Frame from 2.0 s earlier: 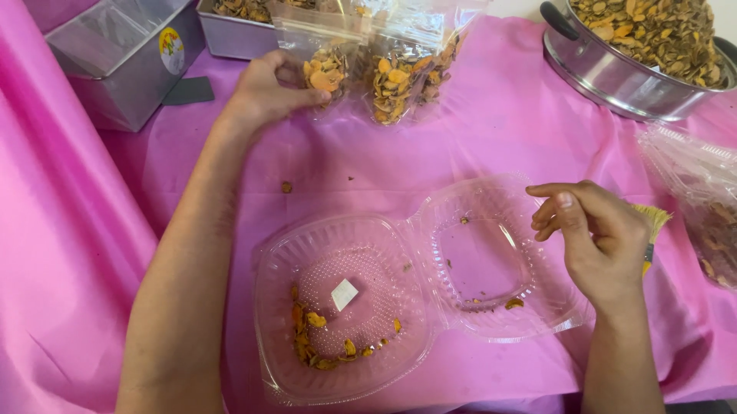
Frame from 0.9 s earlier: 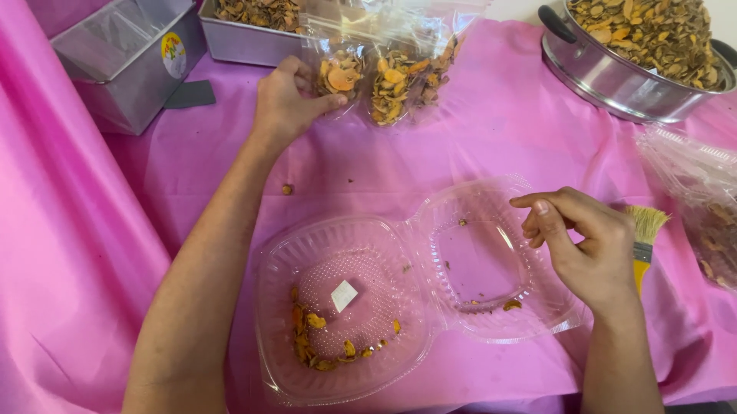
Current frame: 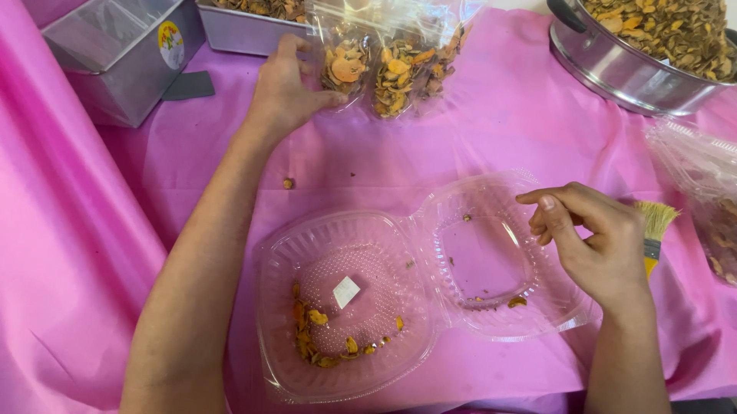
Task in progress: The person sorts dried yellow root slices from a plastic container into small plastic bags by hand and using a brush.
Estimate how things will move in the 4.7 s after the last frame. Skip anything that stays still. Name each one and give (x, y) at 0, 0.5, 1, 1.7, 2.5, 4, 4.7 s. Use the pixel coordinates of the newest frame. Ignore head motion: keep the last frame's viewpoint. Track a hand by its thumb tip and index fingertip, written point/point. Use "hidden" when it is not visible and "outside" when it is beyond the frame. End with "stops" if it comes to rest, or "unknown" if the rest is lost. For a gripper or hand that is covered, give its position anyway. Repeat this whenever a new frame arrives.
rounded clear clamshell container: (423, 284) (428, 280) (447, 244) (491, 220) (525, 213) outside outside
left hand: (347, 102)/(311, 52) (381, 229)/(393, 173) (395, 171)/(403, 170) (401, 223)/(390, 202) (420, 274)/(423, 221) (416, 269)/(407, 227) (411, 270)/(399, 230)
right hand: (545, 196)/(524, 203) (578, 168)/(569, 154) (571, 188)/(572, 158) (478, 259)/(449, 226) (497, 245)/(493, 205) outside outside

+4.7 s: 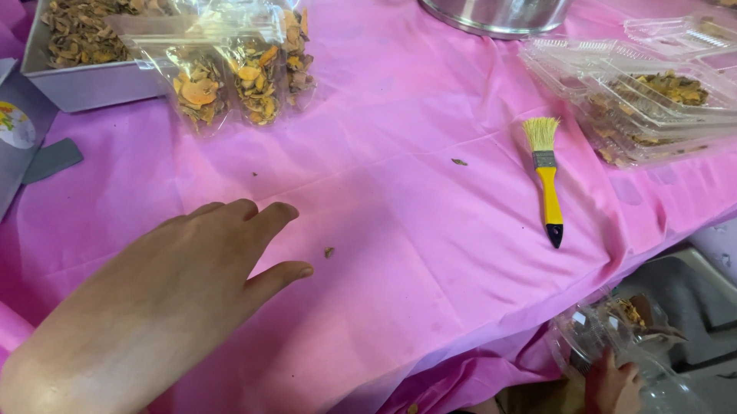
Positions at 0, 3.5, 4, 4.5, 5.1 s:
rounded clear clamshell container: (616, 351) (581, 350) stops
rectangular clear clamshell with root slices: (637, 90) (637, 90) (637, 90) (625, 98) (434, 134)
left hand: (302, 276)/(287, 240) (304, 284)/(283, 256) (307, 294)/(289, 259) (315, 297)/(289, 263) (316, 301)/(291, 266)

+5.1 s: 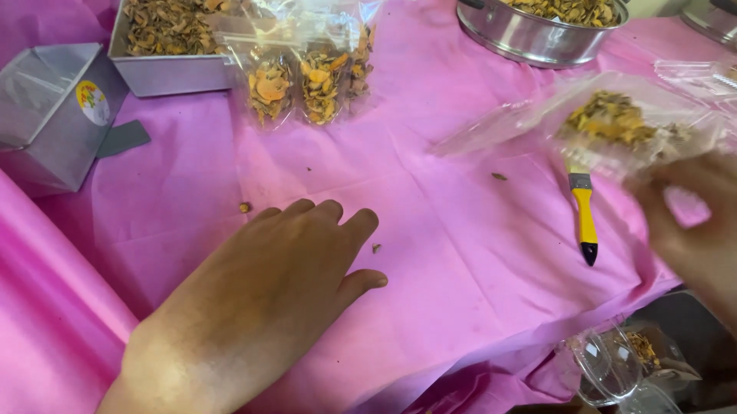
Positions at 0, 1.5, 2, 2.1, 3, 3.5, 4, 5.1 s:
rectangular clear clamshell with root slices: (570, 124) (409, 258) (423, 261) (423, 260) (409, 236) stops
rectangular clear clamshell with a few root slices: hidden (620, 134) (620, 134) (620, 134) (620, 134) (630, 125) (481, 95) (448, 79)
left hand: (379, 282)/(356, 249) (372, 277)/(352, 241) (373, 273)/(360, 233) (371, 273)/(356, 236) (368, 268)/(342, 258) (358, 269)/(342, 245) (357, 264)/(336, 248) (343, 242)/(310, 226)
right hand: (644, 187)/(639, 183) (414, 278)/(432, 262) (424, 221)/(397, 206) (428, 216)/(397, 206) (665, 155)/(677, 152) (692, 139)/(695, 146) (530, 148)/(523, 141) (493, 103)/(502, 101)

